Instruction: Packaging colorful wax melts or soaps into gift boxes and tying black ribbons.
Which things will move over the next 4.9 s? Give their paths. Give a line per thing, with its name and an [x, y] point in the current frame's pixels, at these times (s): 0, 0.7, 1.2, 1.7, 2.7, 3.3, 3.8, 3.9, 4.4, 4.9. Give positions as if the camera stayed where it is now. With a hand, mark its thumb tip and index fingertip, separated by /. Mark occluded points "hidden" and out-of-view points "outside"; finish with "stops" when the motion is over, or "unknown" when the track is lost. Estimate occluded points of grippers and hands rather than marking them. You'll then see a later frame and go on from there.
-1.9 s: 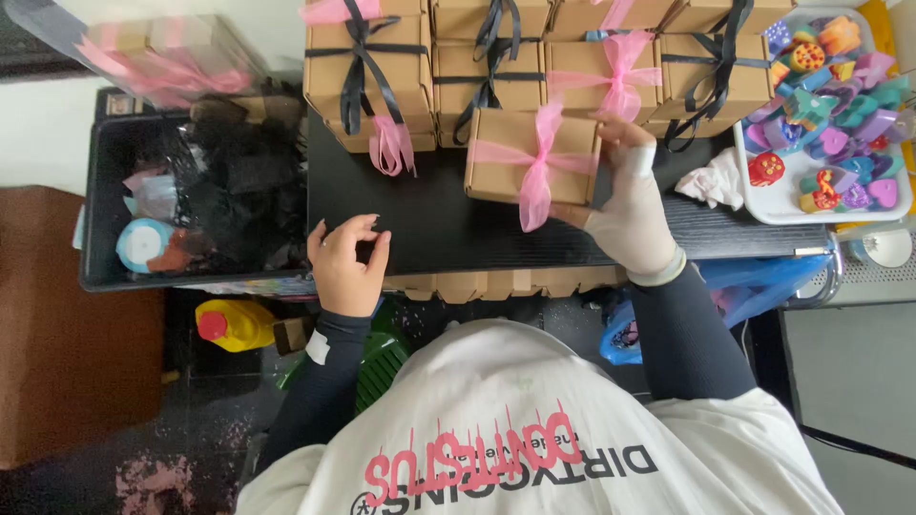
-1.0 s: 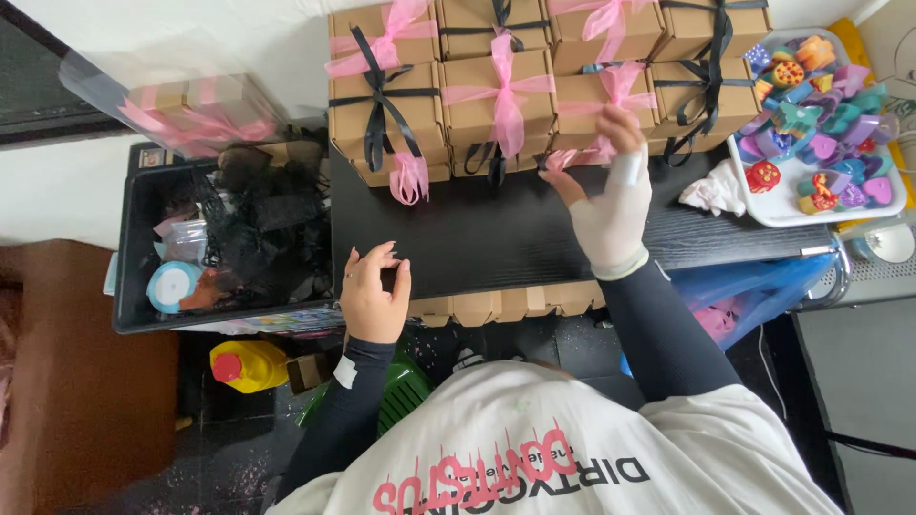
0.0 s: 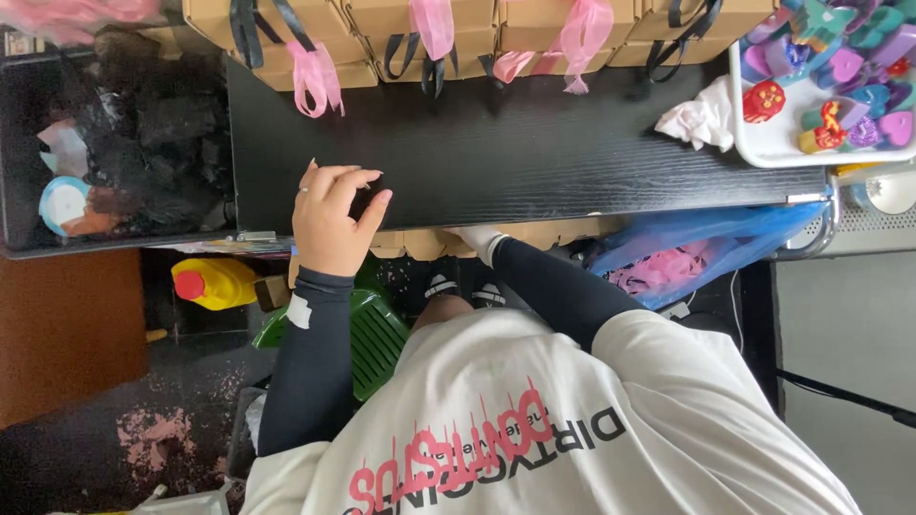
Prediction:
open cardboard box: hidden [482, 241] [555, 264] [533, 183] [618, 119] stops
blue plastic bag: [684, 255] [684, 255] [684, 255] [684, 255] [710, 266] [709, 266] [726, 257] stops
left hand: [387, 193]/[372, 177] [404, 188]/[395, 181] [522, 321]/[533, 292] [484, 219]/[490, 173] [546, 267]/[550, 262] [601, 278]/[611, 260] [603, 281]/[623, 248] [605, 280]/[628, 248] stops
right hand: [455, 217]/[456, 208] [502, 224]/[485, 225] [596, 245]/[576, 237] [755, 277]/[674, 297] [602, 313]/[617, 300] [611, 299]/[614, 286] [649, 242]/[640, 242] [687, 229]/[673, 223] [620, 258]/[622, 252] [627, 253]/[641, 237]

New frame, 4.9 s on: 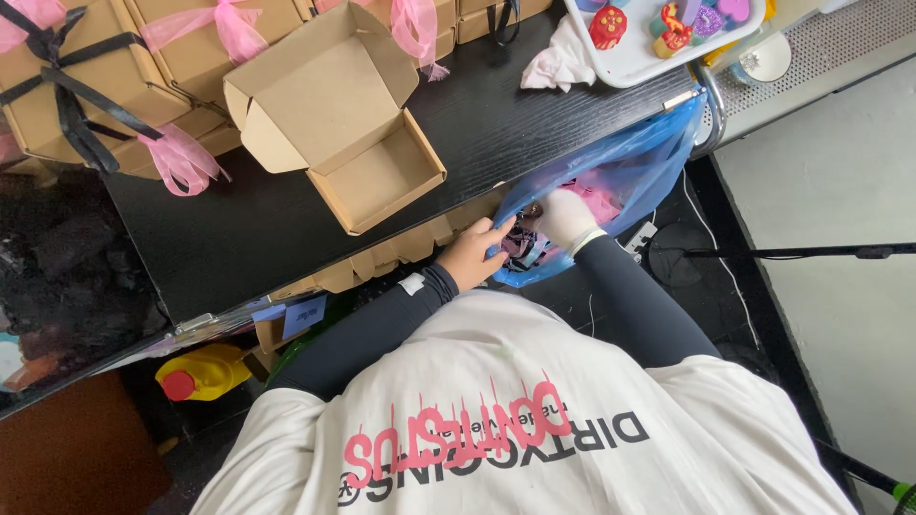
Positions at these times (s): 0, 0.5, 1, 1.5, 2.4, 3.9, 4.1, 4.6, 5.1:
blue plastic bag: [595, 190] [600, 186] [596, 188] [592, 186] [590, 177] [602, 177] [598, 172] stops
clump of black and white shredded paper: [525, 240] [525, 240] [525, 240] [533, 205] [514, 217] [520, 210] [516, 208] [542, 195] [524, 203]
left hand: [504, 255]/[515, 216] [505, 251]/[513, 213] [502, 245]/[510, 205] [500, 243]/[510, 203] [510, 241]/[502, 204] [518, 241]/[495, 196] [511, 235]/[500, 210] [506, 238]/[490, 196] [509, 236]/[506, 225]
right hand: [527, 220]/[534, 198] [536, 205]/[539, 190] [568, 191]/[560, 189] [500, 250]/[501, 244] [523, 232]/[511, 213] [529, 219]/[528, 199] [517, 222]/[514, 202] [570, 189]/[571, 168] [547, 179]/[540, 175]

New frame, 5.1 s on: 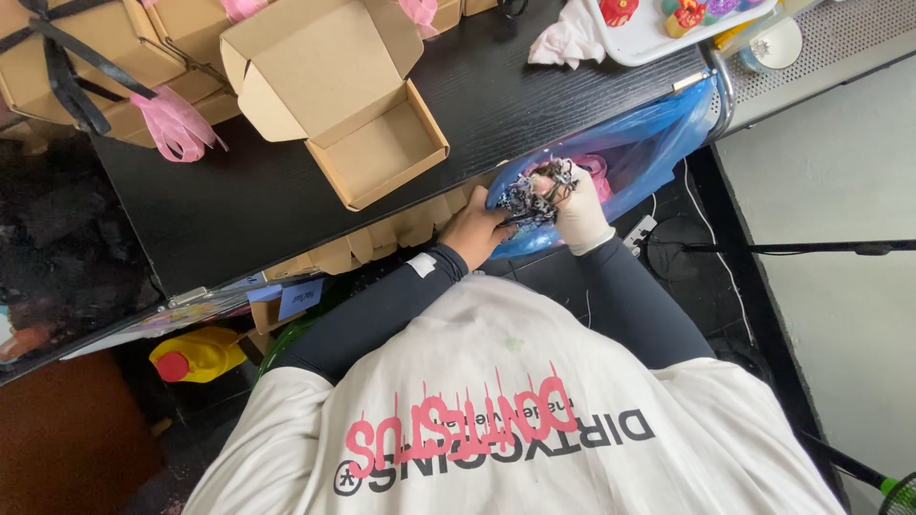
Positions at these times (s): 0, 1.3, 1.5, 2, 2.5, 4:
clump of black and white shredded paper: [537, 195] [542, 222] [525, 245] [432, 250] [383, 225] hidden
left hand: [514, 230]/[511, 218] [502, 245]/[510, 219] [497, 248]/[511, 237] [419, 220]/[437, 196] [318, 168]/[367, 180] [321, 131]/[397, 82]
right hand: [556, 173]/[549, 169] [556, 223]/[527, 198] [528, 243]/[487, 233] [416, 255]/[412, 222] [397, 252]/[390, 221] [352, 273]/[316, 236]

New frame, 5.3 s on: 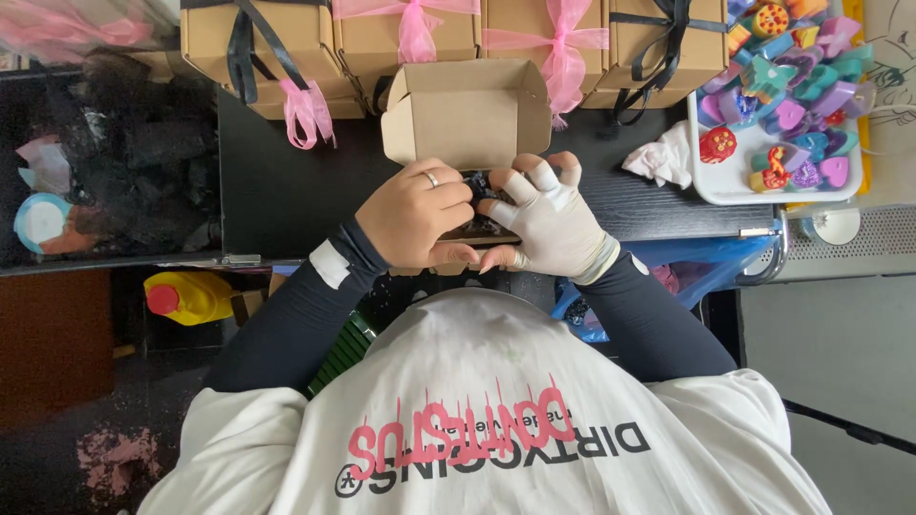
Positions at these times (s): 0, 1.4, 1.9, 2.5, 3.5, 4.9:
white wiping cloth: [660, 157] [660, 157] [660, 157] [660, 157] [660, 157] [647, 248]
left hand: [481, 258]/[464, 216] [473, 277]/[454, 229] [456, 273]/[448, 221] [458, 267]/[442, 225] [459, 256]/[448, 227] [471, 236]/[466, 212]
right hand: [477, 271]/[485, 204] [488, 283]/[485, 210] [489, 277]/[475, 200] [502, 267]/[512, 220] [614, 168]/[641, 145] [708, 167]/[641, 186]

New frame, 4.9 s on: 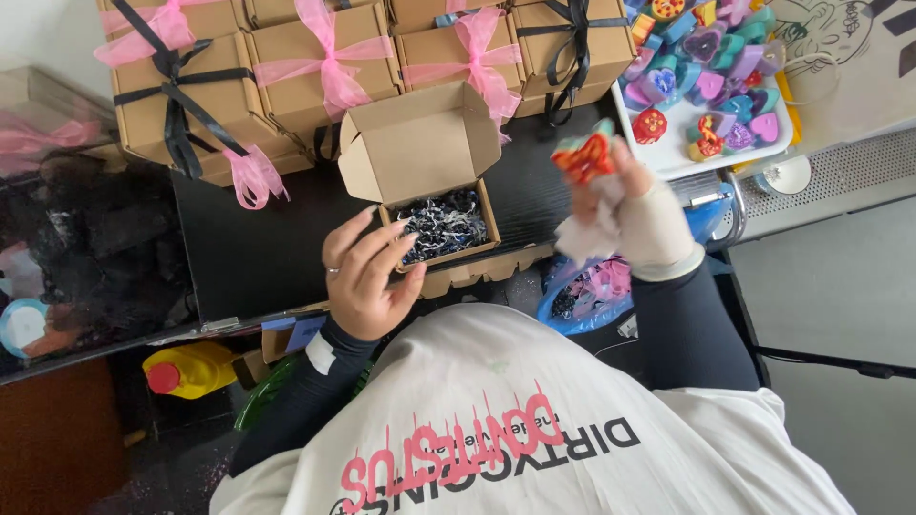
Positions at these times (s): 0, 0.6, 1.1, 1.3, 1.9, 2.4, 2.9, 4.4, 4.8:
white wiping cloth: [590, 229] [485, 279] [424, 245] [418, 255] [434, 233] [391, 211] [420, 218] [375, 227] [564, 151]
red butterfly-shaped soap: [584, 157] [434, 250] [402, 244] [393, 248] [407, 240] [385, 247] [377, 258] [350, 216] [318, 229]
left hand: [417, 255]/[404, 234] [454, 283]/[425, 224] [429, 271]/[382, 211] [424, 273]/[368, 215] [421, 276]/[391, 202] [433, 290]/[398, 231] [414, 300]/[359, 215] [360, 248]/[350, 209] [335, 247]/[298, 204]
right hand: [623, 143]/[571, 172] [510, 253]/[461, 240] [449, 248]/[442, 197] [452, 260]/[432, 222] [464, 257]/[451, 222] [431, 292]/[408, 285] [448, 216]/[447, 160] [413, 268]/[379, 261] [570, 146]/[586, 148]

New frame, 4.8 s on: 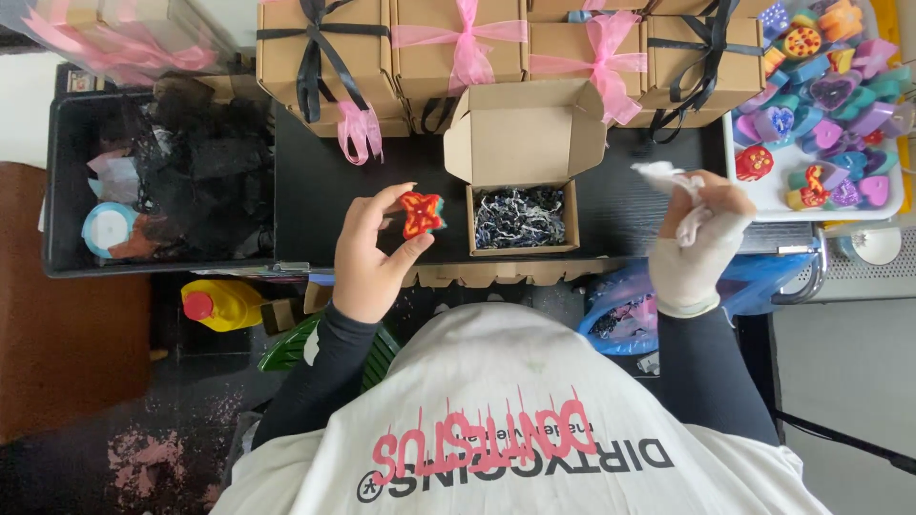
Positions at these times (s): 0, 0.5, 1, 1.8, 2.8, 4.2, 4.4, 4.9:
white wiping cloth: [678, 193] [683, 173] stops
brown organza pouch: [140, 237] [140, 237] [140, 237] [56, 245] [144, 223] [144, 223] [144, 223] [175, 209]
bunch of black organza pouches: [197, 166] [197, 166] [197, 166] [197, 166] [91, 171] [148, 169] [160, 149] [160, 149]
left hand: [430, 235]/[404, 185] [430, 240]/[431, 193] [276, 214]/[269, 192] [80, 239]/[61, 234] [66, 179]/[49, 186] [123, 188]/[119, 180] [146, 159]/[132, 166] [121, 162]/[89, 150]
right hand: [682, 189]/[702, 195] [617, 219]/[661, 178] [600, 196]/[609, 177] [613, 192]/[612, 184] [617, 185]/[614, 180] [603, 185]/[601, 185] [596, 183]/[598, 183] [585, 196]/[585, 197]

